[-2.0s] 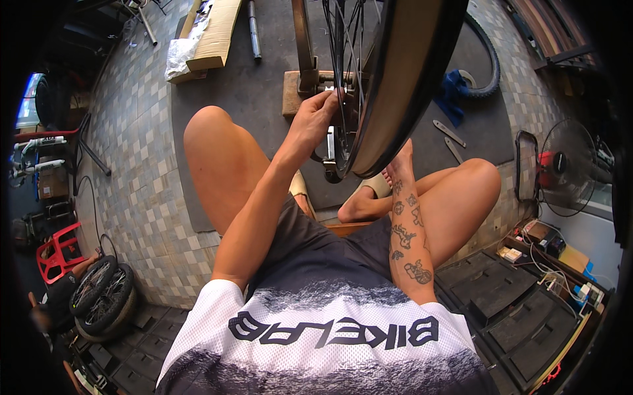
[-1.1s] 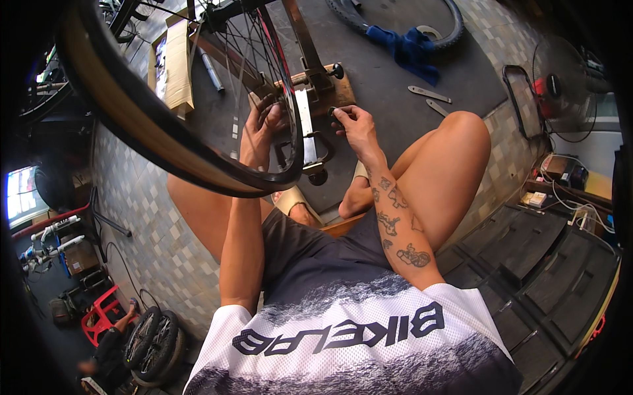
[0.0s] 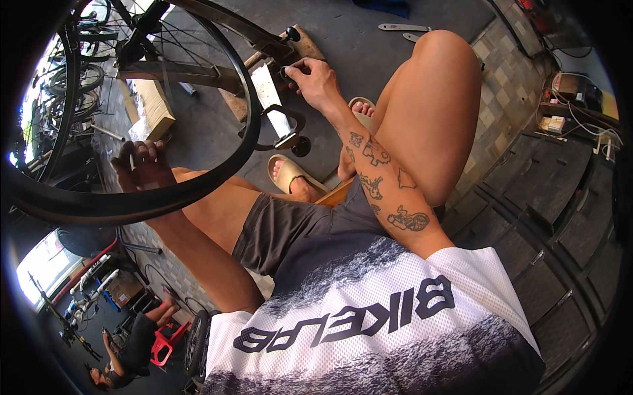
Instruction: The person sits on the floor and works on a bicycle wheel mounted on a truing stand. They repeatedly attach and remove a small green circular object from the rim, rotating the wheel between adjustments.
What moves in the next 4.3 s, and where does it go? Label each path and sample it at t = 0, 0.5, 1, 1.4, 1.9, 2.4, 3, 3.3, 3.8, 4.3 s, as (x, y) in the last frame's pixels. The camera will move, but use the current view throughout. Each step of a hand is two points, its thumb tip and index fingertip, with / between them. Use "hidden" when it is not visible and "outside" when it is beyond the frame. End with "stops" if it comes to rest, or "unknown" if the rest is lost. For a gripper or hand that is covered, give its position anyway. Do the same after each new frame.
black bicycle wheel with red decals: (139, 84) (137, 83) (127, 86) (125, 88) (121, 91) (121, 93) (130, 110) (136, 118) (140, 123) (140, 118)
small round green spoke wrench: (285, 73) (284, 72) (285, 72) (285, 73) (285, 73) (286, 74) (238, 101) (236, 104) (236, 111) (236, 111)
left hand: (114, 170)/(127, 148) (155, 124)/(166, 106) (160, 115)/(190, 94) (145, 124)/(164, 106) (179, 112)/(206, 106) (171, 117)/(182, 110) (208, 111)/(218, 101) (195, 105)/(212, 95) (197, 104)/(214, 95) (223, 105)/(237, 99)
right hand: (286, 69)/(291, 71) (286, 69)/(290, 70) (286, 70)/(291, 71) (287, 70)/(291, 71) (287, 70)/(290, 73) (287, 73)/(289, 74) (244, 106)/(247, 100) (242, 110)/(244, 106) (248, 120)/(240, 104) (244, 119)/(237, 103)

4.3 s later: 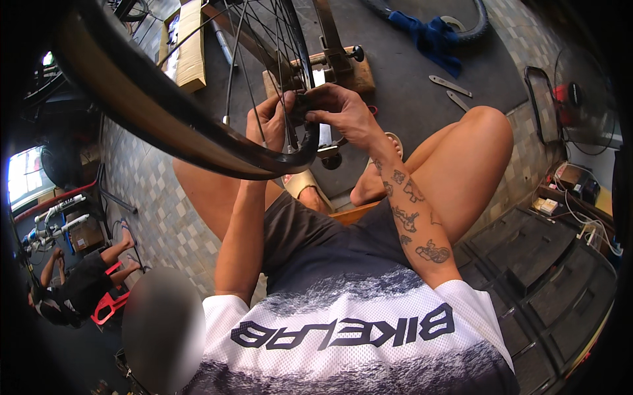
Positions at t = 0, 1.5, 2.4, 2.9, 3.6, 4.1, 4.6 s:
black bicycle wheel with red decals: (198, 64) (197, 68) (194, 77) (194, 75) (330, 53) (375, 29) (374, 38)
small round green spoke wrench: (298, 104) (299, 103) (297, 106) (301, 106) (313, 106) (322, 106) (318, 100)
left hand: (291, 93)/(302, 93) (293, 99)/(301, 92) (316, 98)/(297, 111) (292, 108)/(301, 108) (319, 104)/(307, 104) (314, 106)/(305, 103) (318, 102)/(306, 108)
right hand: (305, 115)/(301, 96) (321, 114)/(300, 133) (322, 112)/(304, 127) (318, 116)/(301, 128) (328, 113)/(311, 125) (336, 94)/(333, 91) (319, 107)/(315, 98)

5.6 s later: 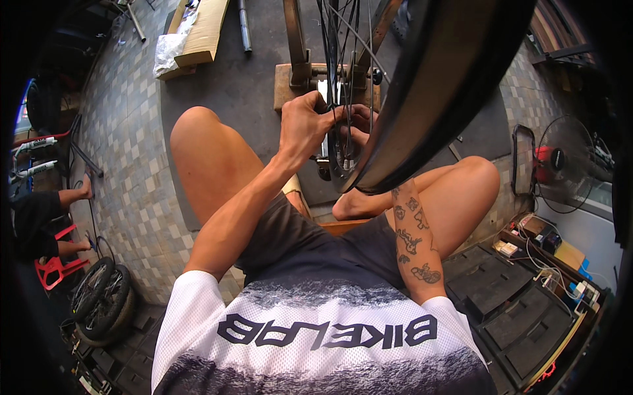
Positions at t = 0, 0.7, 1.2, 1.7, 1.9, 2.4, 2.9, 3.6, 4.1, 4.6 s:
black bicycle wheel with red decals: (410, 74) (412, 69) (425, 72) (412, 72) (394, 70) (236, 23) (225, 24) (227, 25) (220, 32) (220, 35)
small round green spoke wrench: (340, 115) (342, 112) (335, 111) (334, 116) (334, 112) (325, 104) (325, 114) (320, 110) (319, 112) (325, 114)
left hand: (349, 108)/(339, 107) (342, 86)/(335, 76) (338, 82)/(339, 74) (338, 82)/(338, 77) (332, 87)/(325, 85) (331, 99)/(331, 102) (329, 109)/(327, 116) (323, 103)/(322, 104) (327, 106)/(318, 107) (318, 106)/(331, 102)
right hand: (342, 125)/(340, 113) (352, 116)/(356, 112) (339, 119)/(340, 111) (336, 123)/(340, 110) (338, 121)/(342, 105) (336, 127)/(315, 129) (329, 127)/(312, 130) (335, 126)/(313, 131) stops

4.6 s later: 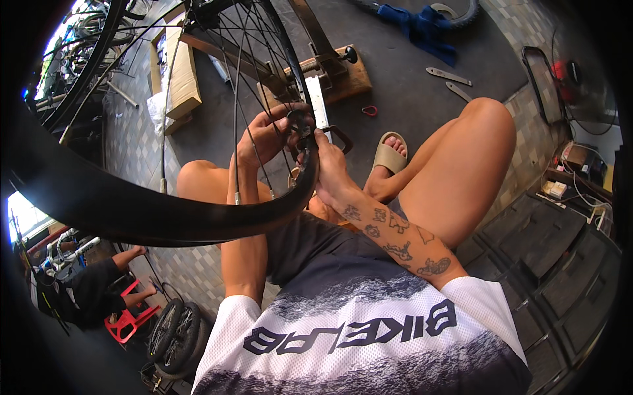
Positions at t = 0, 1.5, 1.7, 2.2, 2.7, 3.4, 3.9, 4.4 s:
black bicycle wheel with red decals: (173, 99) (378, 31) (381, 32) (403, 26) (374, 28) (370, 36) (340, 36) (332, 39)
small round green spoke wrench: (299, 121) (310, 115) (315, 112) (324, 109) (313, 123) stops
left hand: (286, 118)/(302, 106) (300, 98)/(296, 78) (297, 98)/(292, 76) (297, 80)/(292, 64) (294, 80)/(292, 62) (294, 78)/(291, 62) (292, 125)/(301, 115) (306, 114)/(305, 121)
right hand: (319, 128)/(300, 143) (312, 111)/(318, 122) (312, 108)/(322, 125) (325, 105)/(324, 107) (317, 123)/(314, 121) (314, 130)/(313, 120) (311, 126)/(312, 110) (312, 134)/(314, 103)

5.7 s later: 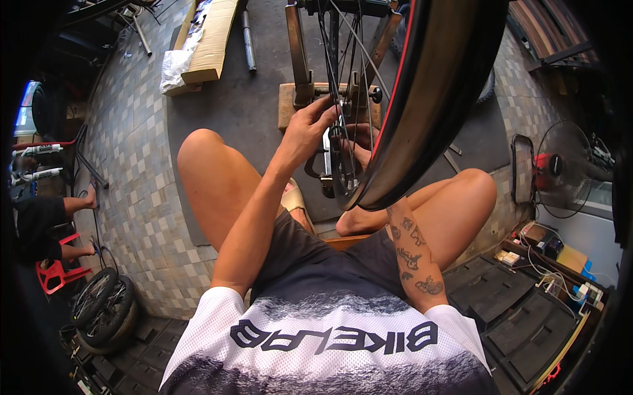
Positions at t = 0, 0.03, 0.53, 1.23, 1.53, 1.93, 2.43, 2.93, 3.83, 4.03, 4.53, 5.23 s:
black bicycle wheel with red decals: (401, 79) (400, 79) (397, 76) (385, 70) (387, 67) (389, 70) (399, 71) (394, 72) (403, 81) (375, 76) (258, 26) (249, 20)
small round green spoke wrench: (337, 133) (337, 133) (335, 128) (341, 131) (341, 135) (339, 127) (364, 110) (338, 131) (335, 134) (333, 131) (328, 121) (327, 126)
left hand: (332, 109)/(336, 96) (333, 107)/(336, 95) (334, 98)/(337, 89) (345, 128)/(342, 127) (336, 126)/(341, 126) (340, 111)/(329, 96) (343, 98)/(336, 78) (341, 93)/(332, 74) (339, 94)/(332, 76) (333, 91)/(325, 76) (324, 123)/(328, 114) (334, 119)/(313, 125)
right hand: (341, 141)/(343, 131) (341, 141)/(343, 130) (340, 134)/(343, 122) (347, 135)/(346, 119) (343, 137)/(343, 118) (345, 130)/(343, 129) (362, 118)/(366, 115) (341, 140)/(343, 129) (338, 146)/(341, 128) (340, 143)/(343, 126) (337, 143)/(331, 153) (335, 140)/(316, 153)

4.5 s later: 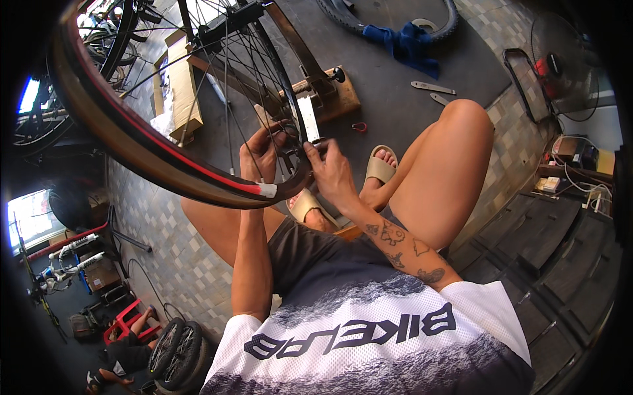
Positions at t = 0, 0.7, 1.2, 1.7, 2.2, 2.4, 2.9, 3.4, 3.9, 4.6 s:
black bicycle wheel with red decals: (188, 84) (178, 84) (179, 87) (181, 92) (181, 101) (187, 104) (187, 100) (191, 106) (192, 103) (196, 112)
small round green spoke wrench: (287, 129) (288, 135) (289, 135) (289, 135) (288, 138) (313, 138) (298, 104) (291, 135) stops
left hand: (283, 133)/(285, 123) (291, 125)/(275, 140) (285, 141)/(292, 131) (295, 136)/(296, 129) (301, 132)/(294, 135) (299, 131)/(293, 131) (271, 116)/(282, 112) (274, 112)/(283, 105) stops
right hand: (305, 145)/(308, 155) (308, 142)/(294, 161) (309, 143)/(290, 163) (311, 146)/(291, 163) (309, 141)/(295, 162) (306, 141)/(313, 139) (296, 111)/(303, 107) (293, 141)/(295, 139) (296, 134)/(299, 128) (296, 141)/(303, 124)

